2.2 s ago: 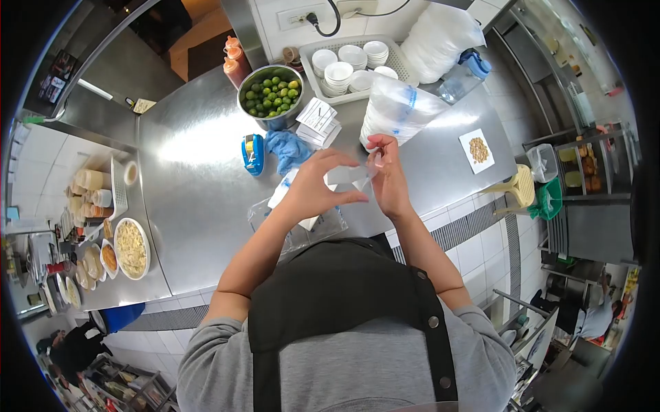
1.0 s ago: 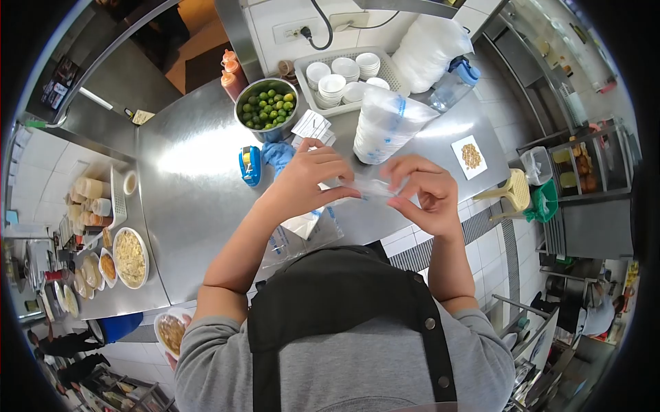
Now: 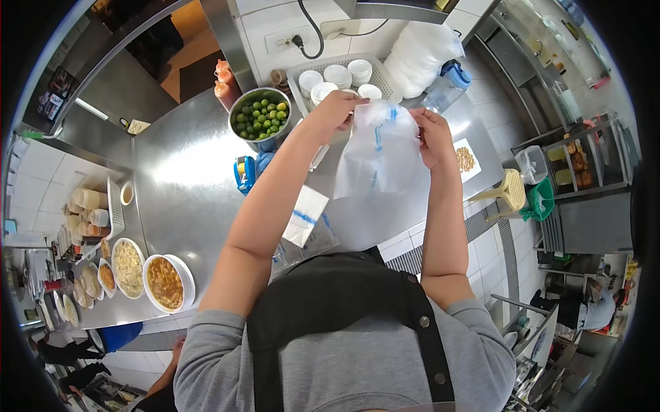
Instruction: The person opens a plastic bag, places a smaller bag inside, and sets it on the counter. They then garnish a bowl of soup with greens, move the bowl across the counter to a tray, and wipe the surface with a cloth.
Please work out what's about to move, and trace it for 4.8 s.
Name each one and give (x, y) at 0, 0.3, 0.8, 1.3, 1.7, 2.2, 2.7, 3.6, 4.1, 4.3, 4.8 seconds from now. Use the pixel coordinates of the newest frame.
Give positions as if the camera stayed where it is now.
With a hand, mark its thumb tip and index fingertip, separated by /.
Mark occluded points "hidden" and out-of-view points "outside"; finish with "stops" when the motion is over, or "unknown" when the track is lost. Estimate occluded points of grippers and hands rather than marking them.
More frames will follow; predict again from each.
clear plastic bag with blue print: (382, 165) (401, 123) (391, 115) (396, 103) (389, 104) (387, 113) (387, 121) (384, 117) (379, 123) stops
blue cloth: (264, 162) (264, 162) (264, 162) (264, 162) (264, 162) (264, 162) (264, 162) (264, 162) (266, 169) (270, 165) (285, 267)
left hand: (366, 104)/(365, 110) (351, 113)/(358, 109) (372, 136)/(358, 109) (379, 130)/(365, 105) (373, 131)/(362, 102) (371, 139)/(363, 115) (371, 130)/(364, 109) (376, 131)/(363, 107) (302, 171)/(293, 162) (289, 176)/(282, 167) (286, 264)/(269, 259)
right hand: (410, 113)/(407, 115) (409, 123)/(406, 115) (396, 136)/(403, 119) (393, 133)/(399, 121) (398, 128)/(405, 110) (390, 140)/(400, 124) (398, 130)/(398, 122) (389, 137)/(394, 122) (383, 160)/(398, 144) (351, 210)/(360, 185) (298, 267)/(280, 246)

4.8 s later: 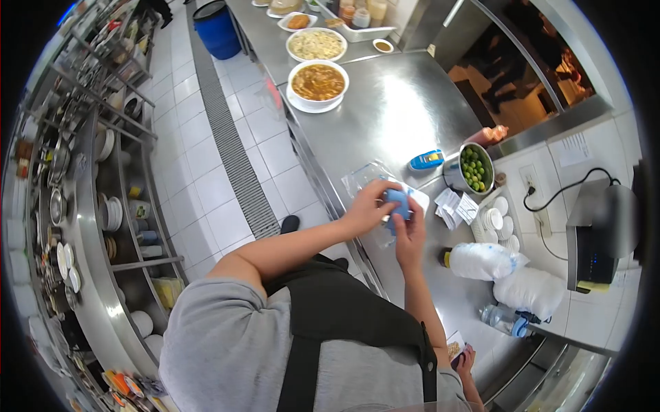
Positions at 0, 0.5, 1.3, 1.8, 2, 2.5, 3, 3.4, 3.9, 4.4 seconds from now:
blue cloth: (397, 204) (279, 142) (282, 98) (263, 75) (241, 55) (264, 49) stops
left hand: (396, 205)/(398, 189) (224, 163)/(224, 149) (168, 161)/(170, 157) (175, 86)/(178, 83) (181, 76)/(183, 73) (201, 47)/(205, 44) (191, 70)/(187, 73) (191, 77)/(188, 78) (218, 43)/(217, 45) (207, 54)/(206, 55)
right hand: (397, 216)/(410, 198) (275, 136)/(283, 136) (270, 93)/(279, 94) (258, 68)/(261, 71) (239, 50)/(243, 49) (267, 37)/(273, 34) outside outside outside outside

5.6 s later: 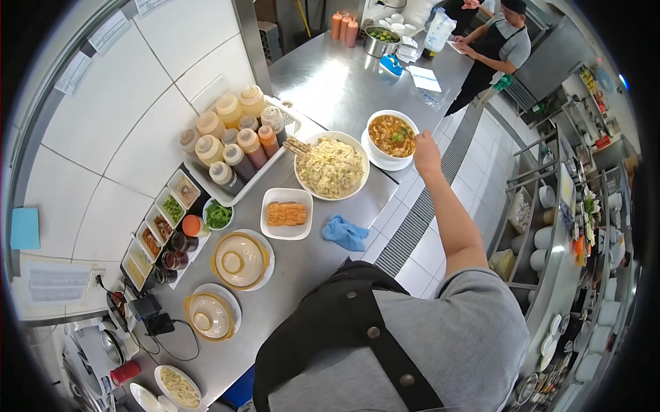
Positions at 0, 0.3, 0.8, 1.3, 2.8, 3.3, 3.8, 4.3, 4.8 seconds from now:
white bowl of soup on a plate: (392, 136) (392, 136) (392, 136) (392, 136) (355, 84) (334, 70) stops
small metal spoon: (406, 137) (373, 107) (270, 149) (159, 215) hidden hidden hidden hidden hidden
left hand: (279, 321)/(281, 323) (279, 327)/(281, 329) (286, 343)/(289, 344) (289, 342)/(293, 344) (351, 265)/(353, 270) (360, 271)/(353, 274) (528, 144)/(560, 141) (526, 141)/(556, 174) (336, 316)/(309, 352)
right hand: (417, 143)/(416, 143) (391, 120)/(386, 116) (171, 204)/(171, 203) (203, 226)/(202, 220) (372, 105)/(368, 108) (352, 85)/(347, 88) (357, 86)/(358, 92) (366, 100)/(369, 103) (374, 124)/(373, 123)

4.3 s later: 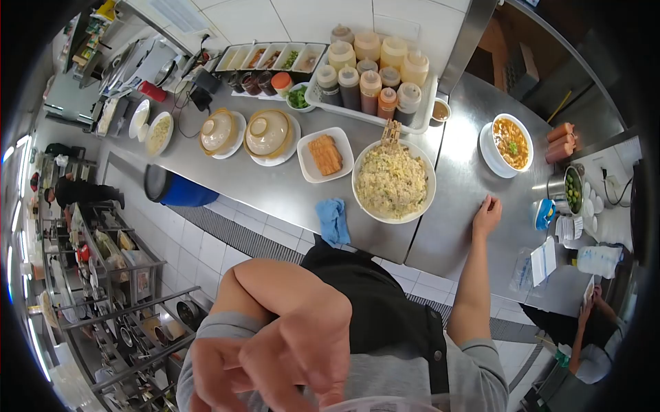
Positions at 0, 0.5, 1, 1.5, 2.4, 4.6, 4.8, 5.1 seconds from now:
wooden clothespin: hidden hidden hidden hidden (276, 154) (589, 189) stops
left hand: outside (209, 220)/(182, 208) (241, 204)/(247, 205) (225, 187)/(227, 184) (222, 187)/(225, 186) unknown
right hand: (489, 196)/(489, 202) (457, 211)/(460, 210) (224, 205)/(215, 187) (224, 200)/(215, 186) (223, 200)/(213, 186) unknown

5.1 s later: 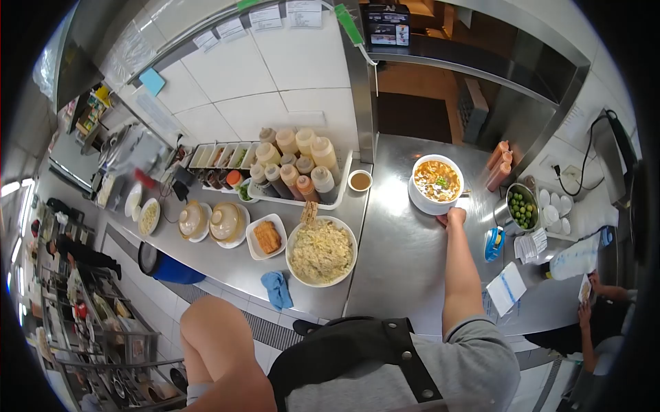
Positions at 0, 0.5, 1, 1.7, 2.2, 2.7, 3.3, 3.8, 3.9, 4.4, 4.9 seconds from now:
right hand: (450, 208)/(446, 205) (455, 193)/(453, 198) (455, 214)/(454, 216) (334, 316)/(337, 313) (329, 318)/(329, 315) (326, 316)/(325, 314) (333, 326)/(328, 324) stops

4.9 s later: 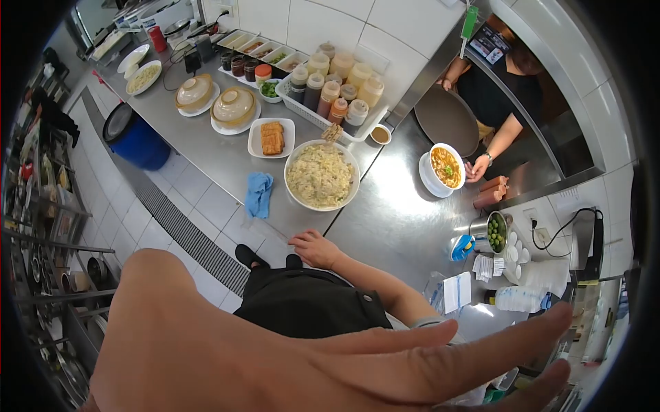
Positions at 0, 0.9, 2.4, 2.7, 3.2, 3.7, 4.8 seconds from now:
left hand: outside/(402, 403) outside/(413, 381) outside/(486, 324) (538, 260)/(453, 157) (201, 325)/(332, 294) unknown
right hand: (302, 258)/(301, 253) (304, 257)/(301, 252) (304, 257)/(303, 252) (305, 257)/(303, 251) (304, 256)/(303, 252) (305, 255)/(304, 251) (227, 271)/(222, 266)

